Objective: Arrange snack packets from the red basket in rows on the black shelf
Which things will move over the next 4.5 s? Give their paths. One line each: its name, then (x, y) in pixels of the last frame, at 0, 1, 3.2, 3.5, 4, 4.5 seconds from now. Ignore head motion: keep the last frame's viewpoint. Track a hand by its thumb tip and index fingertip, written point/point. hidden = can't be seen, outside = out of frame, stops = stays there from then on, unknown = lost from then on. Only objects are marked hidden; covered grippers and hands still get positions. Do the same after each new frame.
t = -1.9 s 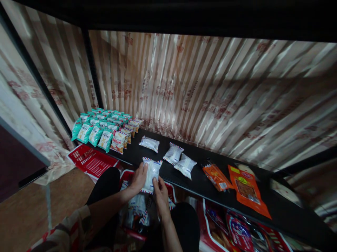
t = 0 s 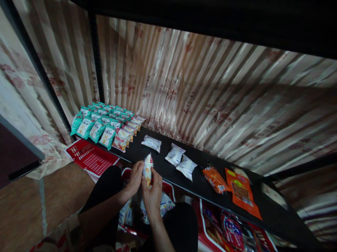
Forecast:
white snack packet with striped edges: (148, 170) (141, 166) (149, 132) (151, 127) (150, 125) (149, 125)
left hand: (141, 165)/(145, 164) (142, 163)/(142, 163) (146, 135)/(145, 133) (145, 135)/(146, 130) stops
right hand: (146, 177)/(151, 168) (146, 173)/(149, 167) (149, 137)/(149, 138) (150, 133)/(150, 136) (150, 131)/(150, 132) (150, 130)/(151, 131)

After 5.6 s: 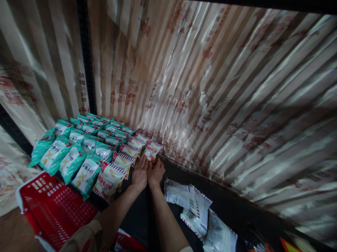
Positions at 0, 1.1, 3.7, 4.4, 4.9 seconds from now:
white snack packet with striped edges: (177, 194) (165, 200) (161, 251) outside outside
left hand: (146, 168)/(149, 161) (159, 213)/(168, 202) outside/(163, 246) outside outside
right hand: (152, 163)/(158, 158) (175, 209)/(177, 199) outside outside outside

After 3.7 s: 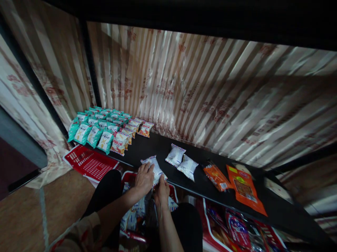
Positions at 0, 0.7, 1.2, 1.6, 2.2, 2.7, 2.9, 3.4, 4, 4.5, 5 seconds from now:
white snack packet with striped edges: (154, 170) (159, 172) (160, 175) (159, 177) (157, 179) (152, 180) (151, 180) (155, 177) (157, 170) (155, 166) (150, 161)
left hand: (153, 173)/(154, 165) (153, 176)/(156, 170) (150, 187)/(159, 175) (153, 182)/(160, 176) (160, 176)/(159, 173) (159, 174)/(157, 170) (159, 172)/(157, 168) (156, 166)/(156, 159) (155, 168)/(154, 167) (151, 169)/(150, 166) (145, 163)/(145, 161)
right hand: (162, 175)/(158, 174) (165, 175)/(163, 177) (168, 175)/(166, 179) (168, 176)/(164, 180) (168, 175)/(160, 175) (156, 180)/(154, 179) (156, 179)/(153, 181) (160, 175)/(156, 175) (162, 168)/(156, 170) (160, 165)/(154, 167) (150, 167)/(150, 164)

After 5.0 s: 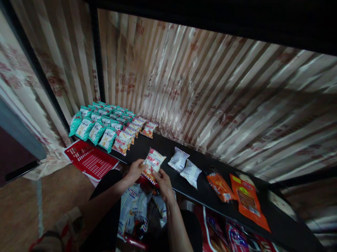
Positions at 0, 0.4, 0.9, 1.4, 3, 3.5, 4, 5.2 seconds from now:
white snack packet with striped edges: (153, 165) (152, 159) (151, 150) (151, 142) (149, 128) (148, 128) (148, 128) (146, 132)
left hand: (148, 165)/(147, 163) (146, 160)/(146, 157) (144, 154)/(143, 151) (144, 149)/(145, 143) (145, 142)/(146, 134) (144, 142)/(146, 135) (145, 142)/(146, 135) (148, 161)/(151, 157)
right hand: (153, 171)/(153, 168) (150, 166)/(151, 163) (149, 157)/(149, 156) (149, 148)/(150, 147) (148, 135)/(153, 132) (149, 135)/(152, 131) (149, 136)/(152, 132) (151, 158)/(150, 154)

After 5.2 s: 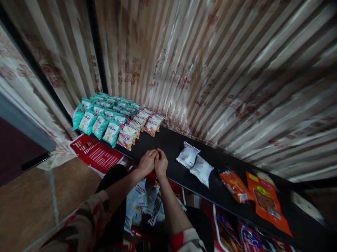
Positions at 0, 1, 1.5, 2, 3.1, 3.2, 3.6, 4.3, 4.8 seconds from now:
white snack packet with striped edges: hidden (134, 212) (136, 209) (141, 202) (151, 197) (152, 197) (152, 197) (156, 185) (157, 188)
left hand: (154, 157)/(158, 152) (145, 188)/(148, 187) (142, 188)/(141, 190) (146, 179)/(145, 181) (148, 177)/(148, 181) (148, 178)/(148, 181) (145, 179)/(144, 182) (144, 182)/(140, 186) (145, 188)/(142, 193)
right hand: (158, 154)/(157, 149) (150, 184)/(147, 179) (150, 190)/(146, 187) (153, 191)/(147, 196) (158, 198)/(156, 191) (158, 198)/(157, 192) (164, 196)/(163, 190) (166, 194)/(165, 190) (165, 191)/(164, 193)

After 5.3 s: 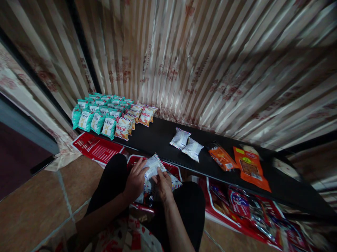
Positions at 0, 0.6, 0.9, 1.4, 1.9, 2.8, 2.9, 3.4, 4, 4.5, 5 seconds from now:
white snack packet with striped edges: (152, 168) (150, 173) (148, 174) (147, 174) (147, 174) (145, 174) (145, 175) (146, 174) (145, 172) (146, 170) (146, 166)
left hand: (144, 175)/(150, 169) (149, 190)/(154, 174) (141, 182)/(151, 172) (146, 176)/(151, 170) (148, 172)/(150, 169) (146, 171)/(146, 169) (146, 171)/(146, 169) (145, 166)/(146, 164) (142, 162)/(142, 164) (142, 166)/(145, 167) (141, 166)/(143, 165)
right hand: (158, 168)/(158, 171) (156, 169)/(158, 174) (154, 169)/(155, 171) (155, 170)/(154, 165) (147, 177)/(148, 166) (148, 175)/(147, 172) (148, 175)/(147, 172) (149, 172)/(148, 171) (150, 172)/(148, 171) (150, 169)/(147, 169) (149, 166)/(146, 165)

